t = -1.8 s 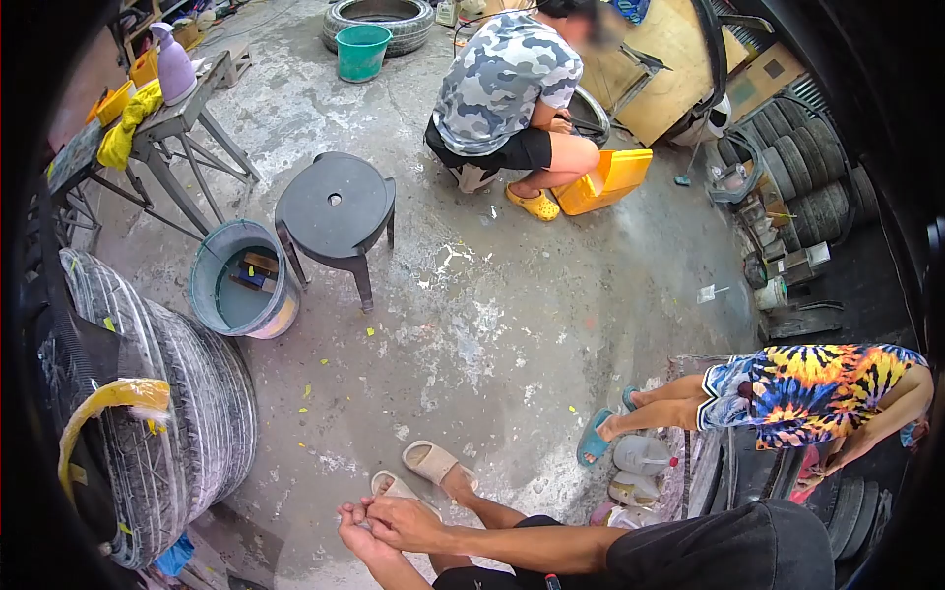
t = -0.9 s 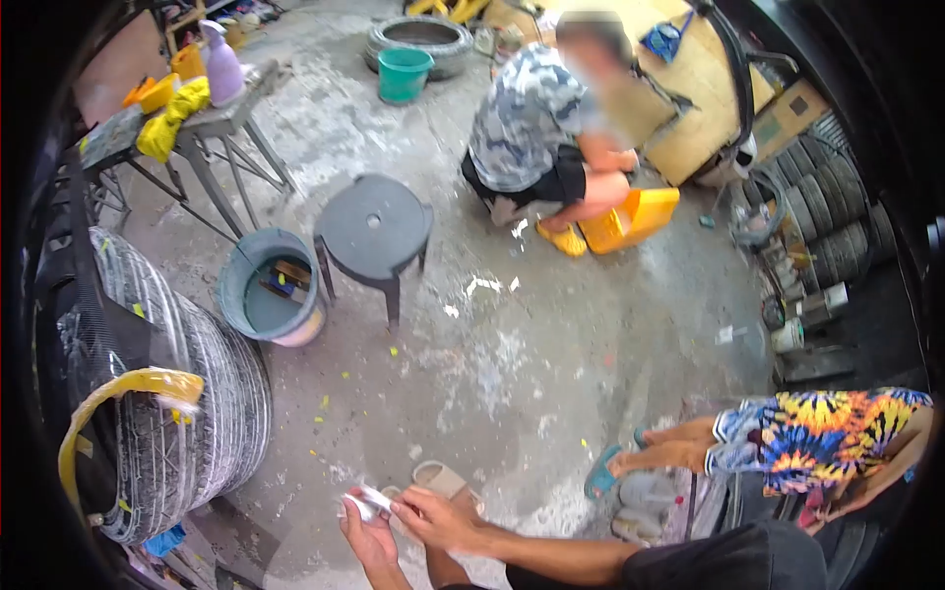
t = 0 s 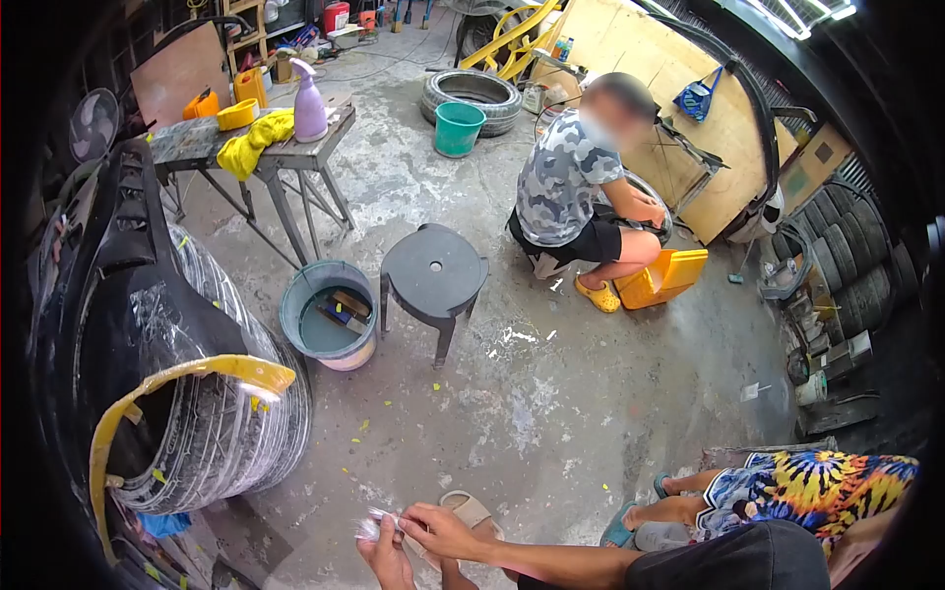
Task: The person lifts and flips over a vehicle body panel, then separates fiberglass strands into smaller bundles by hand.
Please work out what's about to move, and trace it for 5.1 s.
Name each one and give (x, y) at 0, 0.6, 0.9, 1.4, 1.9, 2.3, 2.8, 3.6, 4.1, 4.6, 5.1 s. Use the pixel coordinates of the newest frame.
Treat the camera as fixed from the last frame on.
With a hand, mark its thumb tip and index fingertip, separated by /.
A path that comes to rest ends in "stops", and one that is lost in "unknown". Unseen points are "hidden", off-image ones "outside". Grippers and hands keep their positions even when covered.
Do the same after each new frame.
white fiberglass strand bundle: (368, 530) (360, 524) (335, 524) (271, 497) (268, 469) (267, 468) (263, 475) (271, 480) (265, 468) (229, 446) (239, 414)
small white fiberglass tuft: (384, 516) (371, 508) (340, 506) (294, 477) (283, 447) (274, 448) (275, 453) (290, 441) (284, 442) (271, 400) (260, 390)
left hand: (386, 518)/(383, 513) (379, 511)/(373, 508) (352, 509)/(346, 508) (281, 487)/(285, 479) (284, 451)/(277, 444) (251, 468)/(268, 448) (278, 455)/(278, 454) (280, 465)/(284, 457) (284, 446)/(275, 440) (229, 423)/(238, 417) (258, 400)/(251, 386)
right hand: (404, 524)/(406, 522) (393, 519)/(398, 518) (361, 511)/(367, 507) (309, 480)/(314, 481) (301, 451)/(307, 454) (289, 452)/(291, 455) (293, 460)/(297, 460) (303, 445)/(304, 446) (301, 452)/(303, 450) (280, 417)/(281, 407) (272, 405)/(277, 396)

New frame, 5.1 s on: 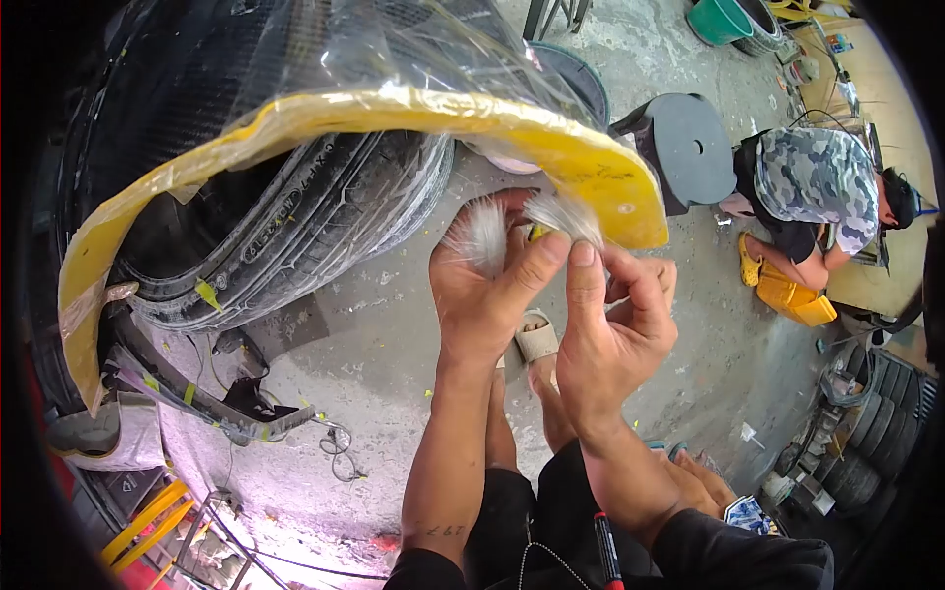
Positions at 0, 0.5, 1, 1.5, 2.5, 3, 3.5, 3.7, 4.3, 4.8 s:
white fiberglass strand bundle: (480, 236) (484, 229) (482, 227) (488, 219) (461, 349) (566, 349) (574, 324) (560, 321) (473, 329) (489, 336)
left hand: (561, 239)/(530, 193) (564, 227)/(541, 198) (509, 249)/(520, 189) (563, 221)/(538, 190) (446, 346)/(463, 316) (548, 316)/(577, 305) (561, 308)/(591, 285) (541, 305)/(573, 290) (495, 325)/(499, 296) (537, 320)/(515, 305)
right hand: (573, 255)/(593, 246) (578, 258)/(595, 249) (569, 262)/(589, 250) (596, 294)/(618, 285) (603, 223)/(725, 116) (633, 354)/(640, 323) (597, 338)/(599, 339) (586, 335)/(589, 331) (566, 338)/(566, 339) (559, 337)/(560, 328)

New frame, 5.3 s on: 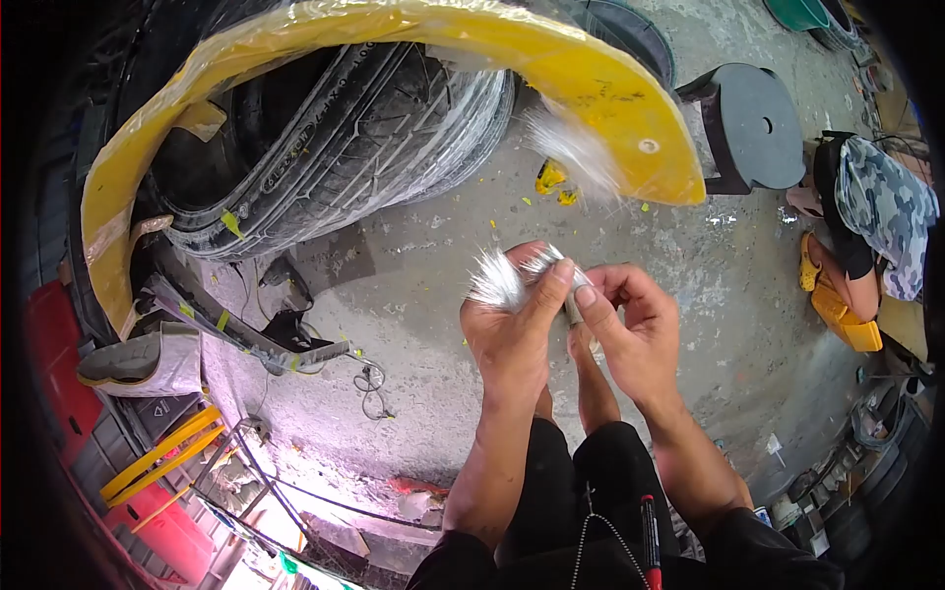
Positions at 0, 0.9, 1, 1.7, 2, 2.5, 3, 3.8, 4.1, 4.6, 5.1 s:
white fiberglass strand bundle: (509, 279) (526, 290) (531, 295) (498, 274) (512, 283) (532, 283) (545, 305) (537, 278) (532, 276) (522, 271) (518, 270)
left hand: (561, 267)/(536, 247) (509, 260)/(556, 259) (510, 266)/(555, 269) (526, 266)/(540, 247) (562, 274)/(548, 254) (515, 287)/(578, 246) (554, 287)/(580, 246) (548, 269)/(555, 257) (534, 266)/(541, 262) (512, 271)/(523, 255) (516, 270)/(522, 252)
right hand: (587, 288)/(583, 285) (572, 306)/(577, 291) (558, 316)/(560, 307) (599, 290)/(602, 297) (591, 294)/(591, 295) (559, 315)/(567, 300) (572, 306)/(567, 301) (578, 275)/(570, 274) (577, 274)/(569, 279) (559, 278)/(555, 280) (552, 279)/(550, 281)

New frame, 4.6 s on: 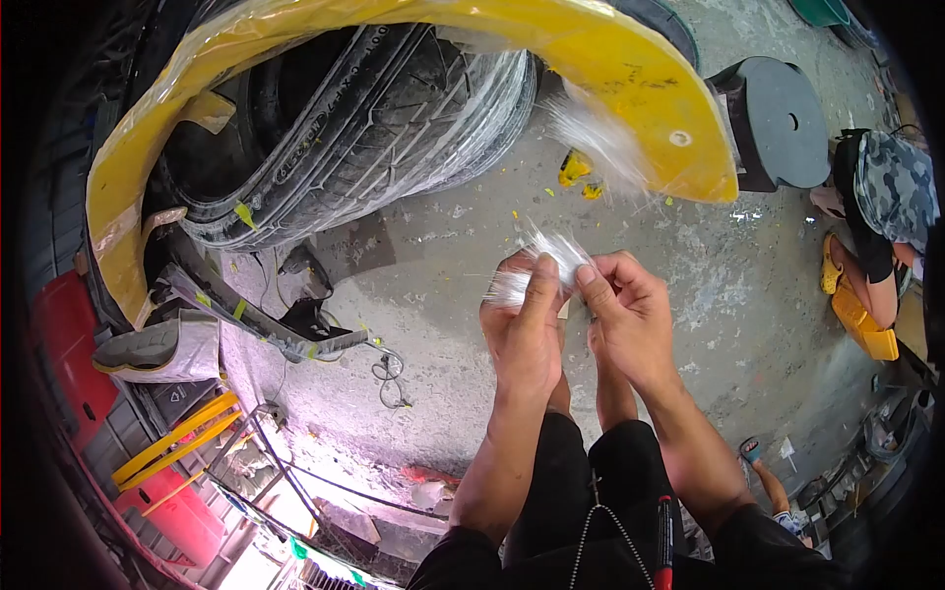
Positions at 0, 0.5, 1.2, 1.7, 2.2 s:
white fiberglass strand bundle: (543, 265) (539, 265) (539, 263) (586, 268) (565, 203)
left hand: (533, 266)/(545, 250) (537, 265)/(543, 246) (514, 241)/(526, 234) (459, 291)/(469, 261) (457, 238)/(463, 214)
right hand: (581, 274)/(577, 276) (574, 275)/(572, 277) (574, 269)/(570, 271) (616, 283)/(602, 291) (607, 236)/(578, 234)

